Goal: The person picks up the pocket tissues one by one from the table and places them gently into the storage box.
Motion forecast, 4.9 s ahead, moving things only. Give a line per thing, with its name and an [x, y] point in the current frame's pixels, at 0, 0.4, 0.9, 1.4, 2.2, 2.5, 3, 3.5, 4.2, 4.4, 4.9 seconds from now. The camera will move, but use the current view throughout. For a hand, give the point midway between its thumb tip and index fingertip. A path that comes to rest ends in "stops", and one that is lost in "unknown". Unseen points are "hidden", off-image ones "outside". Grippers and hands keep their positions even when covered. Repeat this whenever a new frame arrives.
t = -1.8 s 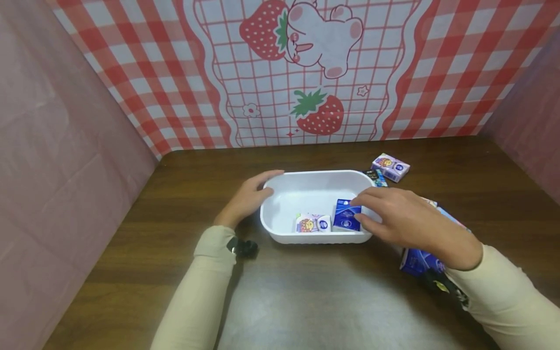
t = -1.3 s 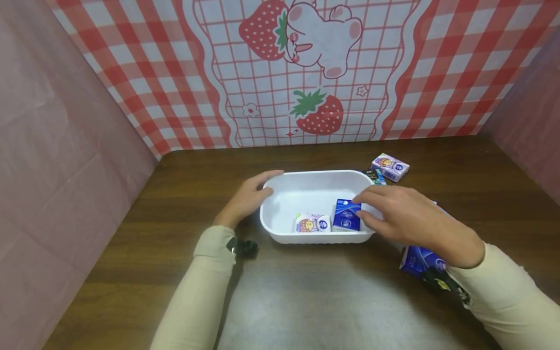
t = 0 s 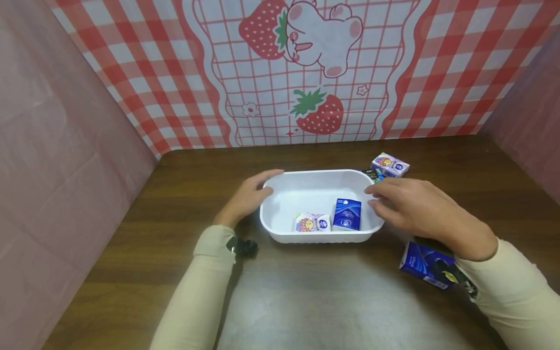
right hand: [371, 202] [374, 201] [377, 199] [380, 199] [386, 198] [389, 199] [393, 199] [403, 196] [418, 195] [417, 196] [412, 199]

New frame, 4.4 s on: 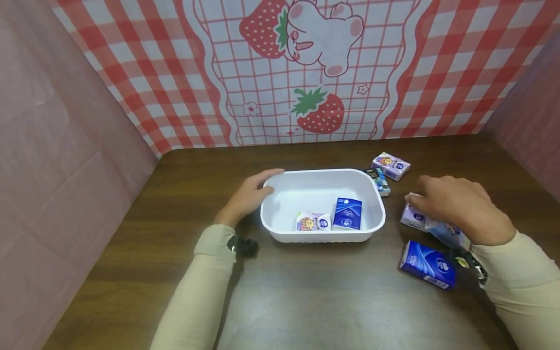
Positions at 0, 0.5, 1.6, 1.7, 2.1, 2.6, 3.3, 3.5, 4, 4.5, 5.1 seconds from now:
lilac tissue pack with white cartoon animal: [417, 213] [417, 212] [416, 213] [416, 213] [410, 205] [405, 195] [404, 193] [402, 193] [398, 192] stops
right hand: [418, 196] [413, 199] [403, 206] [404, 206] [403, 199] [400, 188] [398, 185] [397, 185] [394, 183] [392, 184] [390, 180]

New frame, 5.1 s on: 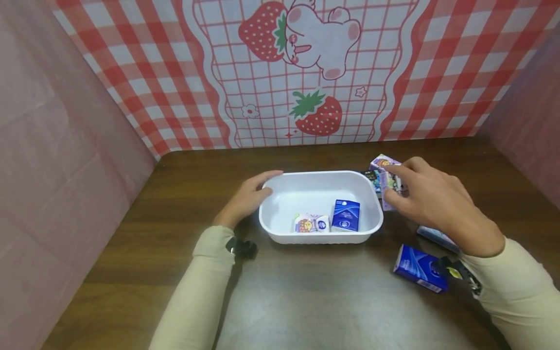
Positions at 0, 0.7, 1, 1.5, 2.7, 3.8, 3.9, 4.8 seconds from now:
white plastic storage box: [321, 207] [321, 207] [321, 207] [322, 206] [330, 208] [334, 210] stops
lilac tissue pack with white cartoon animal: [392, 192] [387, 190] [384, 191] [382, 188] [358, 199] [332, 204] stops
left hand: [283, 180] [283, 180] [283, 180] [284, 180] [292, 181] stops
right hand: [388, 181] [385, 181] [382, 181] [380, 180] [354, 198] [351, 207] [350, 209] [368, 206]

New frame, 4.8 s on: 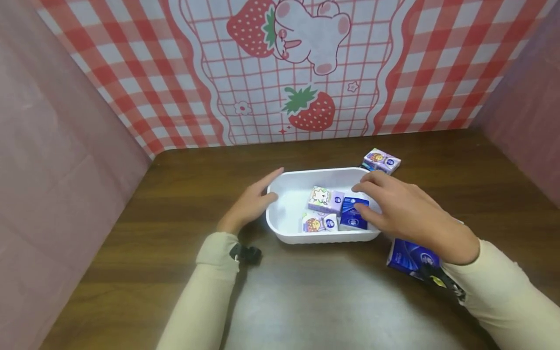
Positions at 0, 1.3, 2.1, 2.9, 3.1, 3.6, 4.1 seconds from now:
right hand: [359, 201] [396, 196] [408, 194] [417, 200] [416, 204] [416, 210] [417, 213]

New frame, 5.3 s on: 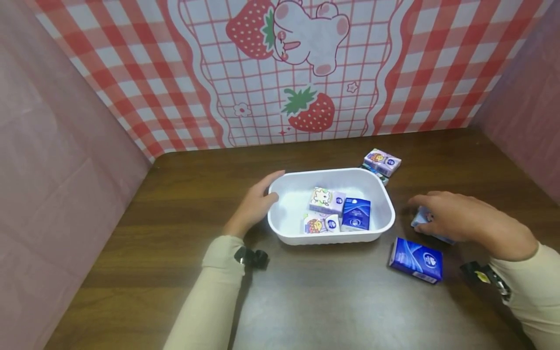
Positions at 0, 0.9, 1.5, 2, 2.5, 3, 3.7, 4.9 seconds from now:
light blue pastel tissue pack: [431, 224] [427, 222] [422, 221] [420, 220] [417, 215] [418, 213] [412, 212] [403, 204]
right hand: [414, 219] [412, 214] [407, 210] [406, 208] [406, 204] [405, 202] [399, 201] [389, 196]

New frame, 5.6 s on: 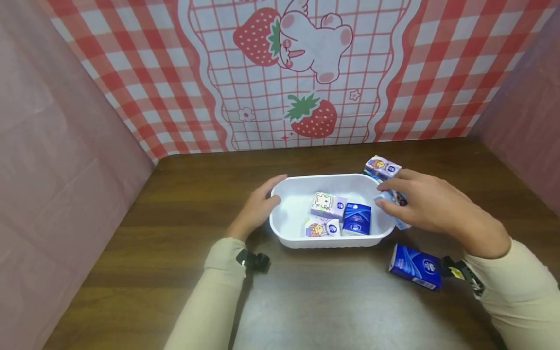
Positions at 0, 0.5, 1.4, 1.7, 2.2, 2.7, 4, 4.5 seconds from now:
light blue pastel tissue pack: [395, 206] [388, 204] [371, 200] [367, 201] [359, 202] [341, 210] [319, 219] [318, 220]
right hand: [381, 200] [376, 199] [363, 198] [359, 198] [352, 203] [336, 210] [314, 220] [313, 221]

